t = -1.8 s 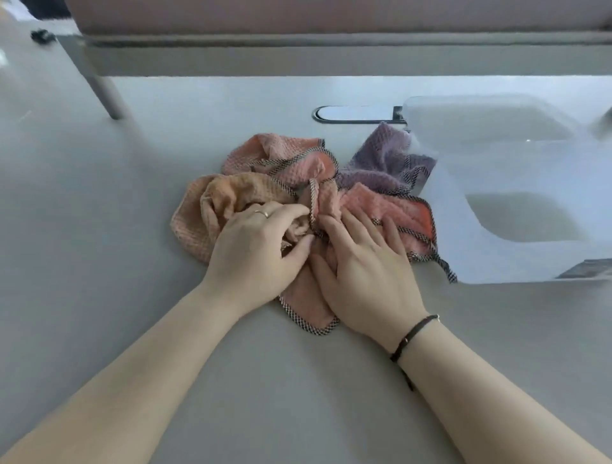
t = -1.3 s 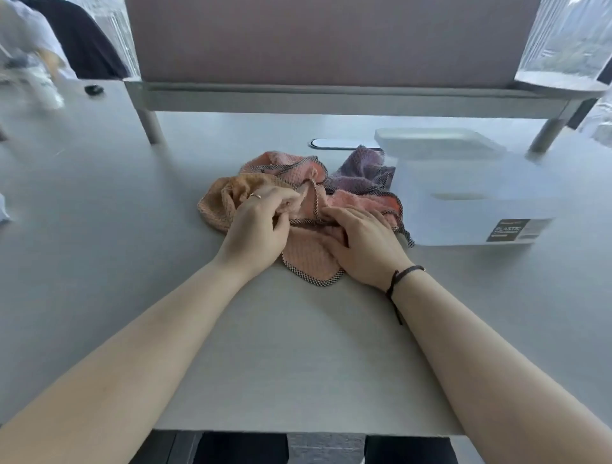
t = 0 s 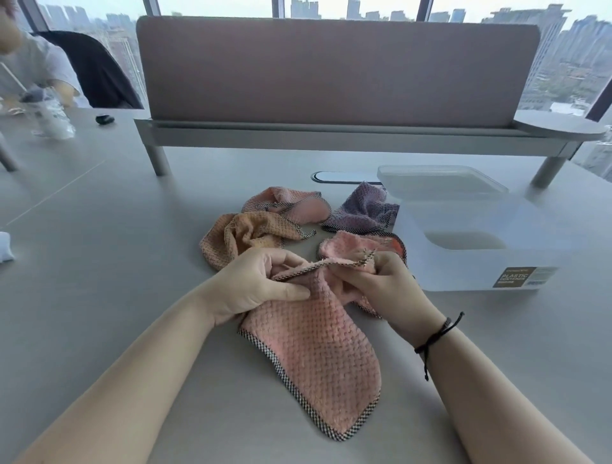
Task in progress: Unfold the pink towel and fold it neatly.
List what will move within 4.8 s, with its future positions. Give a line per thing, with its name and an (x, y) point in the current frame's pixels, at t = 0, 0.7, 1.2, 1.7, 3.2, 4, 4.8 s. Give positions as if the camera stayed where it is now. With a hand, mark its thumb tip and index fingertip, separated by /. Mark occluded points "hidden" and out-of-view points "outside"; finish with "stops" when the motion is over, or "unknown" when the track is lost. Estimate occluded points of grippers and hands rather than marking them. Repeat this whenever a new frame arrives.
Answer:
peach-pink towel with checkered trim: (316, 340) (292, 297) (283, 360) (292, 351) (290, 358) (307, 356) (313, 336)
left hand: (308, 295)/(314, 275) (265, 243)/(275, 238) (260, 268)/(268, 273) (250, 293)/(263, 290) (235, 301)/(243, 297) (296, 335)/(303, 279) (310, 435)/(307, 377)
right hand: (330, 262)/(343, 290) (354, 253)/(365, 283) (351, 280)/(365, 298) (358, 269)/(352, 260) (356, 329)/(363, 324) (316, 348)/(324, 282) (303, 380)/(331, 380)

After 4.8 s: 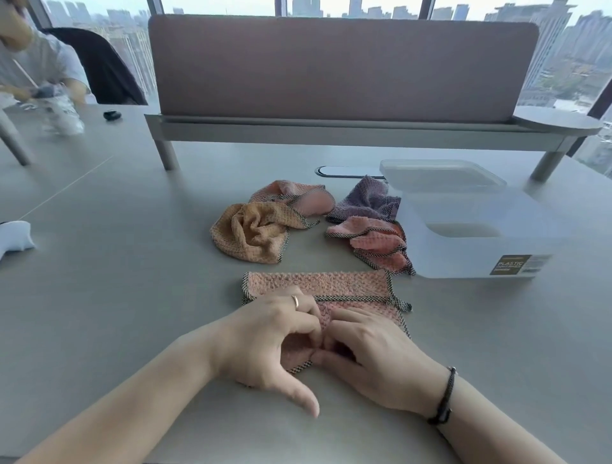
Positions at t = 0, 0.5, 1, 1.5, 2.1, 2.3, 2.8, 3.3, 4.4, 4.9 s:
peach-pink towel with checkered trim: (320, 316) (320, 300) (319, 305) (320, 303) (314, 306) (313, 305) (311, 306) (311, 305) (326, 323) (328, 324)
left hand: (318, 403)/(314, 353) (272, 308)/(281, 290) (275, 347)/(292, 289) (282, 314)/(261, 307) (254, 321)/(216, 310) (269, 315)/(234, 312) (270, 302)/(255, 288) (272, 301)/(239, 303) (314, 365)/(315, 276) (316, 388)/(321, 280)
right hand: (311, 355)/(337, 355) (362, 333)/(348, 295) (371, 291)/(374, 278) (362, 305)/(372, 289) (361, 306)/(368, 292) (356, 306)/(367, 289) (364, 307)/(371, 295) (387, 315)/(373, 305) (316, 341)/(328, 263) (343, 318)/(331, 283)

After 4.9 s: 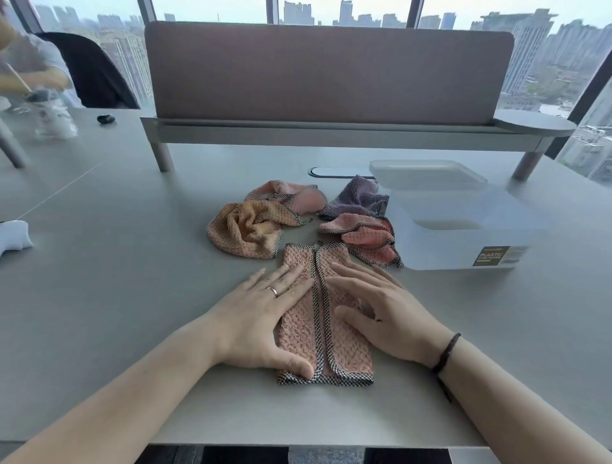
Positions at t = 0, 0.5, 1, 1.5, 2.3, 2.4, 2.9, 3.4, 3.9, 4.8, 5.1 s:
peach-pink towel with checkered trim: (321, 312) (321, 312) (322, 295) (323, 294) (323, 292) (324, 291) (322, 286) (325, 285) (323, 283) (320, 280) (318, 275)
left hand: (310, 372)/(314, 272) (316, 358)/(318, 273) (316, 360)/(305, 321) (313, 306)/(313, 304) (308, 308)/(306, 295) (311, 302)/(306, 299) (326, 341)/(350, 316) (305, 317)/(312, 300) (308, 285)/(307, 281) (310, 289)/(296, 265) (322, 325)/(324, 275)
right hand: (335, 306)/(324, 274) (351, 367)/(320, 334) (342, 320)/(357, 319) (342, 321)/(353, 306) (356, 310)/(361, 300) (356, 311)/(361, 305) (341, 340)/(335, 312) (343, 322)/(344, 299) (348, 292)/(356, 279) (345, 270)/(351, 261) (329, 313)/(321, 276)

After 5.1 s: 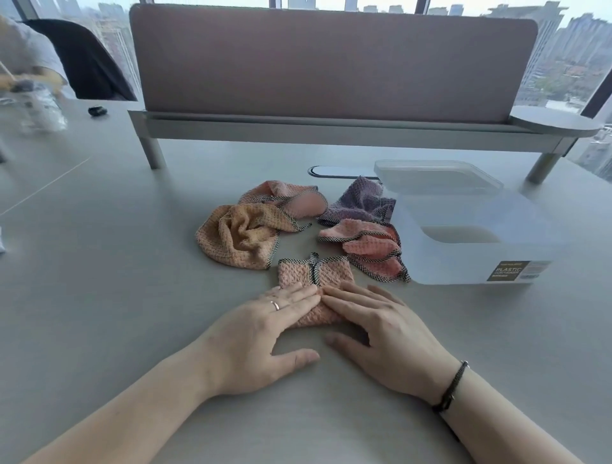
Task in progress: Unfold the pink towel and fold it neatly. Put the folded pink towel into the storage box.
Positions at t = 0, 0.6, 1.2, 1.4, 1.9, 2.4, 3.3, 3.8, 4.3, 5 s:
peach-pink towel with checkered trim: (316, 292) (319, 293) (321, 281) (319, 281) (324, 292) (314, 290) (367, 295) (449, 217) (431, 231) (425, 230)
coral-pink towel with checkered trim: (368, 246) (368, 246) (368, 246) (368, 246) (368, 246) (368, 246) (368, 246) (368, 246) (368, 246) (356, 243)
left hand: (319, 351)/(322, 291) (295, 313)/(310, 289) (303, 266)/(294, 251) (302, 265)/(290, 265) (318, 287)/(281, 277) (301, 254)/(293, 245) (371, 236)/(352, 233) (385, 239)/(378, 251) (369, 231)/(376, 249) (337, 259)/(338, 254)
right hand: (327, 337)/(319, 292) (338, 306)/(339, 291) (339, 264)/(346, 265) (339, 263)/(351, 269) (340, 280)/(356, 286) (331, 321)/(333, 274) (363, 250)/(378, 279) (450, 196)/(460, 217) (429, 233)/(441, 235) (352, 278)/(350, 259)

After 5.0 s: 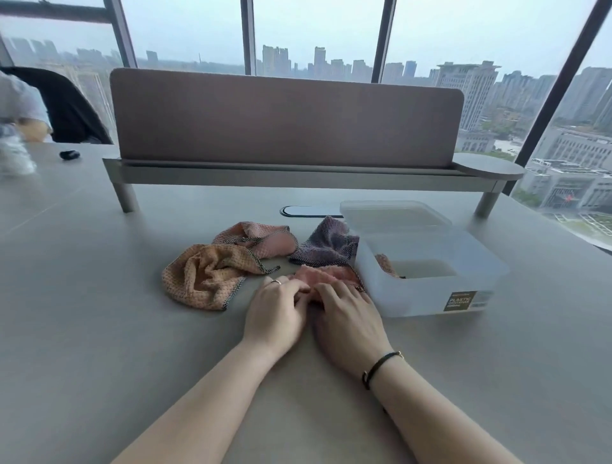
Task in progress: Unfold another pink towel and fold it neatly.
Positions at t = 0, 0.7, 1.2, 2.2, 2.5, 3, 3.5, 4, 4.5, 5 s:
coral-pink towel with checkered trim: (325, 280) (323, 310) (268, 278) (276, 379) (276, 372) (271, 385) stops
left hand: (306, 298)/(307, 292) (298, 246)/(309, 246) (224, 211)/(210, 207) (212, 310)/(210, 301) (199, 311)/(199, 299) (199, 348)/(195, 337) (200, 351)/(197, 342) (202, 354)/(205, 350) (206, 352)/(206, 352) (285, 401)/(279, 325)
right hand: (321, 315)/(319, 297) (326, 284)/(355, 307) (367, 242)/(371, 239) (328, 294)/(318, 292) (329, 296)/(320, 292) (319, 350)/(322, 344) (326, 348)/(324, 346) (327, 347)/(324, 344) (330, 343)/(327, 340) (261, 372)/(269, 325)

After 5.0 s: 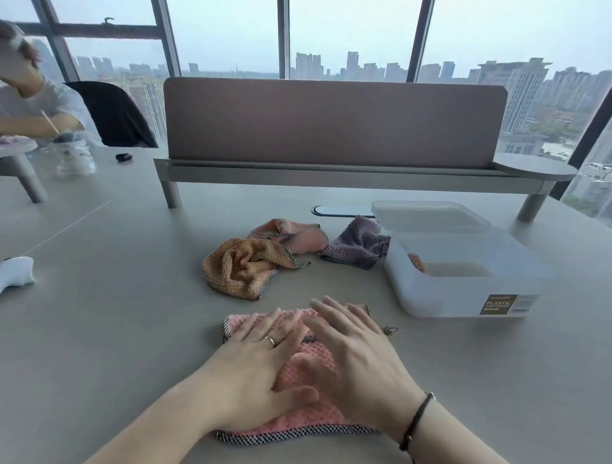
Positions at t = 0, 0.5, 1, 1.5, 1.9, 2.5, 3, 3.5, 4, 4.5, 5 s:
coral-pink towel with checkered trim: (301, 368) (323, 350) (333, 354) (332, 355) (334, 347) (328, 337) (330, 335) (322, 343) (339, 361) stops
left hand: (315, 386)/(309, 316) (331, 366)/(324, 304) (320, 372)/(319, 307) (308, 416)/(308, 396) (297, 387)/(317, 373) (284, 331)/(282, 334) (280, 336)/(294, 330) (288, 382)/(290, 345) (340, 393)/(353, 358) outside/(366, 392) outside/(375, 405)
right hand: (293, 355)/(300, 314) (327, 344)/(352, 293) (344, 343)/(363, 296) (329, 416)/(335, 404) (339, 378)/(349, 381) (384, 342)/(391, 335) (391, 348)/(385, 343) (313, 362)/(339, 347) (336, 334)/(331, 312) (325, 344)/(329, 297) (331, 360)/(330, 302)

